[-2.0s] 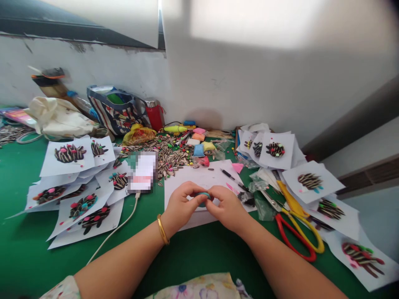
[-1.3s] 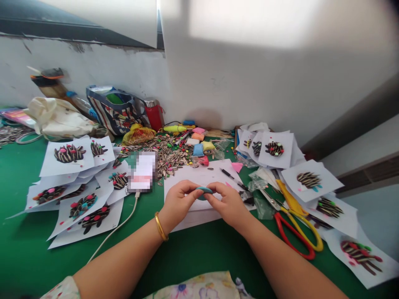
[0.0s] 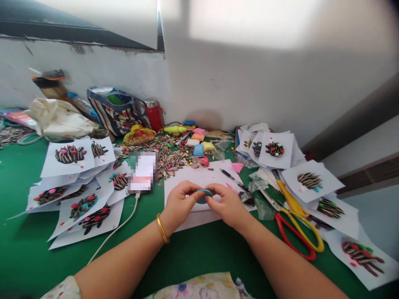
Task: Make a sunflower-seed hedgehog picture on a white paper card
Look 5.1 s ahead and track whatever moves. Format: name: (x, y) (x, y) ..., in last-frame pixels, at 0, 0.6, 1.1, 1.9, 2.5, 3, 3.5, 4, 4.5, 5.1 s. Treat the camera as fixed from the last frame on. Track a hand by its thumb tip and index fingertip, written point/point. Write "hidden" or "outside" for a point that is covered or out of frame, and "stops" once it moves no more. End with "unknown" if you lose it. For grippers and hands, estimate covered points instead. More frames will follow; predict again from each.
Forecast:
right hand: (207, 197)/(203, 196) (206, 198)/(204, 196) (208, 195)/(205, 193) (208, 196)/(208, 193) (204, 198)/(204, 194) (206, 197)/(206, 198) (207, 196)/(204, 197) (208, 195)/(207, 190) (209, 194)/(207, 191) (209, 195)/(198, 188)

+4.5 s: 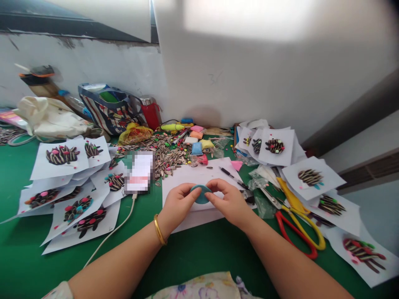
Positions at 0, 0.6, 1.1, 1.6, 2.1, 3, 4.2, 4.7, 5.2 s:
right hand: (208, 194)/(206, 190) (207, 195)/(196, 188) (213, 188)/(198, 187) (216, 187)/(200, 183) (215, 191)/(199, 185) (205, 197)/(199, 187) (216, 189)/(200, 188) (206, 193)/(206, 190) (209, 189)/(208, 188)

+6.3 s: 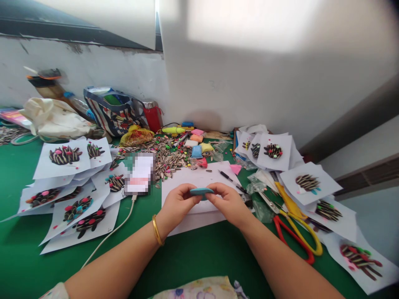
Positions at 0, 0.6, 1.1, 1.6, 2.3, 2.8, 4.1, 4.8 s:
left hand: (204, 197)/(200, 193) (202, 193)/(196, 177) (204, 195)/(201, 195) (201, 192)/(202, 191) stops

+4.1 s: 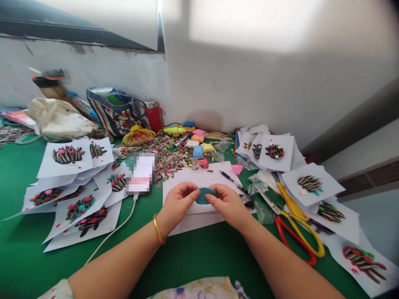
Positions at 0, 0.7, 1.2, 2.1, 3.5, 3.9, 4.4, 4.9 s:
left hand: (202, 191)/(200, 191) (202, 193)/(200, 191) (203, 191)/(201, 193) (200, 191)/(199, 186) (202, 208)/(203, 187) (204, 205)/(205, 189) (203, 203)/(203, 190) (206, 202)/(208, 188)
right hand: (207, 196)/(205, 195) (207, 195)/(206, 195) (209, 192)/(206, 192) (206, 192)/(205, 188) (209, 191)/(204, 189) (209, 191)/(204, 189) (217, 191)/(212, 189) (212, 201)/(207, 190)

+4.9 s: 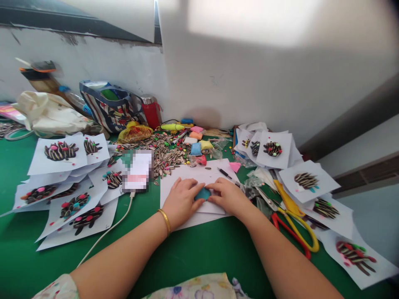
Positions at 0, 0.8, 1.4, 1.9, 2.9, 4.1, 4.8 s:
left hand: (203, 200)/(205, 185) (202, 204)/(202, 184) (195, 205)/(197, 181) (194, 206)/(200, 188) (196, 205)/(197, 181) stops
right hand: (209, 198)/(204, 188) (213, 206)/(207, 191) (209, 201)/(204, 191) (208, 200)/(202, 185) (199, 202)/(194, 187) (198, 201)/(192, 191) (198, 201)/(191, 194)

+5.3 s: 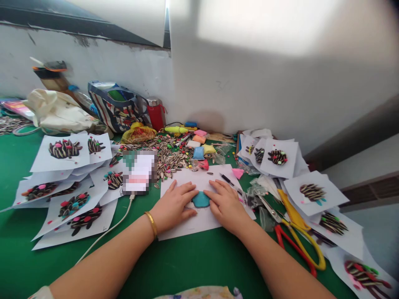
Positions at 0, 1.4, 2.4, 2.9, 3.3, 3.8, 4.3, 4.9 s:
right hand: (213, 201)/(204, 193) (211, 220)/(210, 196) (211, 238)/(207, 206) (206, 239)/(202, 208) unknown

